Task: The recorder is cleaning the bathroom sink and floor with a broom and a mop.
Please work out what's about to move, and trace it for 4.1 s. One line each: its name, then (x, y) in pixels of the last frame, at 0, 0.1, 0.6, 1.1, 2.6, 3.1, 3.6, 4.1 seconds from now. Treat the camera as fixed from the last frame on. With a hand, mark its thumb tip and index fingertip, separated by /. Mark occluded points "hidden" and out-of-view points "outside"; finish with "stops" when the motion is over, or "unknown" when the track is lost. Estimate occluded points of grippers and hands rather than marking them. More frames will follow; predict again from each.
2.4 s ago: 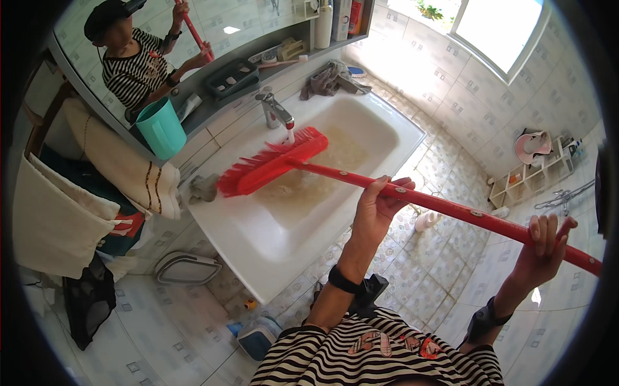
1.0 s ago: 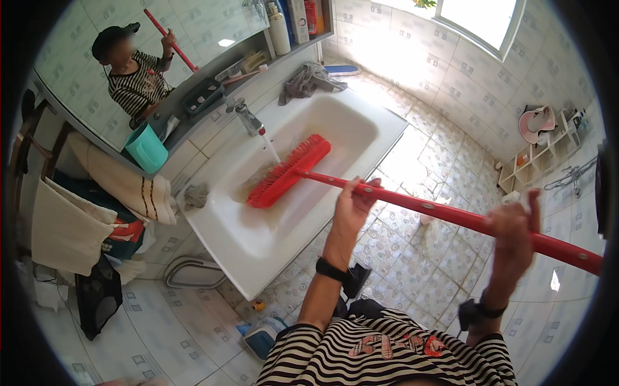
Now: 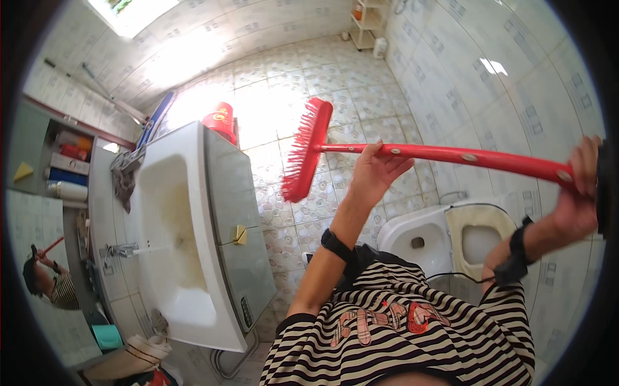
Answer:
red broom: (392, 151) (425, 154) (426, 142) (422, 162) hidden (354, 172) stops
orange string mop: hidden hidden hidden hidden (183, 143) (183, 143) (203, 126) (189, 103)
red plastic bucket: (221, 122) (221, 122) (221, 122) (221, 122) (215, 117) (233, 126) (250, 107) (273, 85)
left hand: (382, 145)/(395, 149) (377, 161)/(390, 165) (221, 239)/(229, 241) (163, 159)/(172, 158) (244, 132)/(246, 139) (253, 157)/(254, 165) (244, 133)/(243, 136) (248, 85)/(244, 87)

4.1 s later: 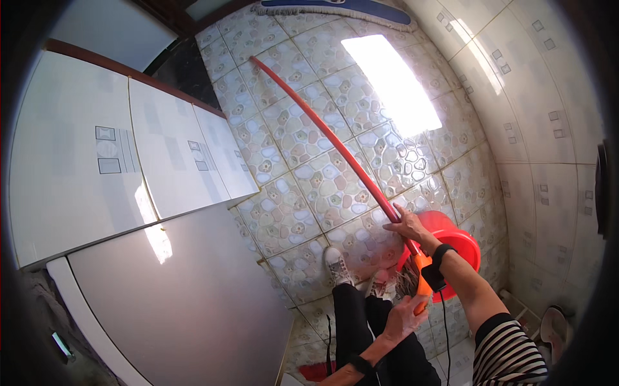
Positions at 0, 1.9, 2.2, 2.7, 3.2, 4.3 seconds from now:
orange string mop: (372, 188) outside outside hidden hidden hidden
left hand: (425, 310)/(424, 298) outside outside unknown

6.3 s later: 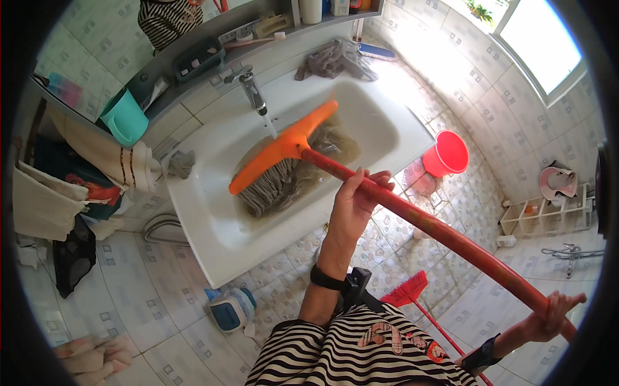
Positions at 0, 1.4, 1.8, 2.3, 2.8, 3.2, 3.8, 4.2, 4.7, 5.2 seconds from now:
orange string mop: (372, 191) (359, 220) (365, 213) (345, 153) (382, 212) (381, 195) (370, 211) (382, 221) (343, 146) (363, 194)
left hand: (361, 173)/(370, 174) (328, 182)/(330, 176) (335, 181)/(339, 182) (401, 191)/(411, 181) (355, 181)/(359, 184) (371, 176)/(381, 177) (354, 187)/(362, 190) (328, 176)/(334, 183) (399, 183)/(409, 181) (362, 185)/(370, 179)
right hand: (565, 319)/(577, 295) (521, 370)/(550, 347) (544, 338)/(561, 305) (535, 331)/(543, 312) (539, 331)/(565, 284) (546, 334)/(562, 304) (537, 310)/(546, 283) (528, 321)/(551, 272) (521, 342)/(538, 318) (517, 353)/(544, 321)

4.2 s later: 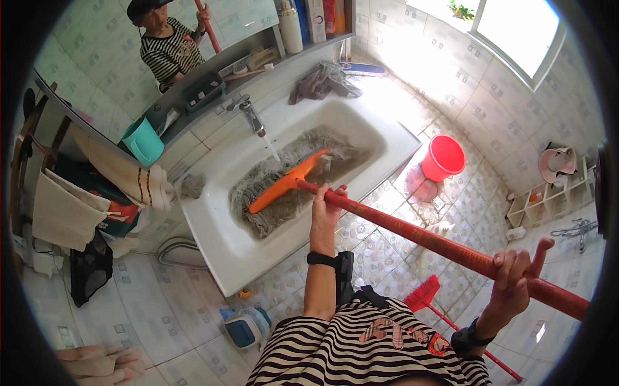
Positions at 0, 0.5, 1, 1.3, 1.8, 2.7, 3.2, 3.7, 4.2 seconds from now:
red broom: (448, 321) (448, 321) (448, 321) (448, 321) (448, 321) (448, 321) (457, 330) (435, 342) (450, 310)
orange string mop: (368, 213) (322, 151) (347, 192) (358, 209) (366, 193) (288, 172) (266, 205) (307, 198) hidden
left hand: (322, 186)/(328, 191) (361, 168)/(370, 165) (346, 184)/(352, 178) (328, 197)/(330, 202) (253, 122)/(248, 106) (243, 141)/(241, 144) (256, 226)/(250, 231) (313, 220)/(308, 230) (446, 171)/(442, 176)
right hand: (527, 283)/(543, 231) (536, 318)/(550, 290) (531, 328)/(555, 290) (540, 284)/(551, 247) (560, 247)/(564, 208) (455, 244)/(456, 234) (481, 338)/(486, 334) (466, 369)/(469, 367) (468, 342)/(468, 341)

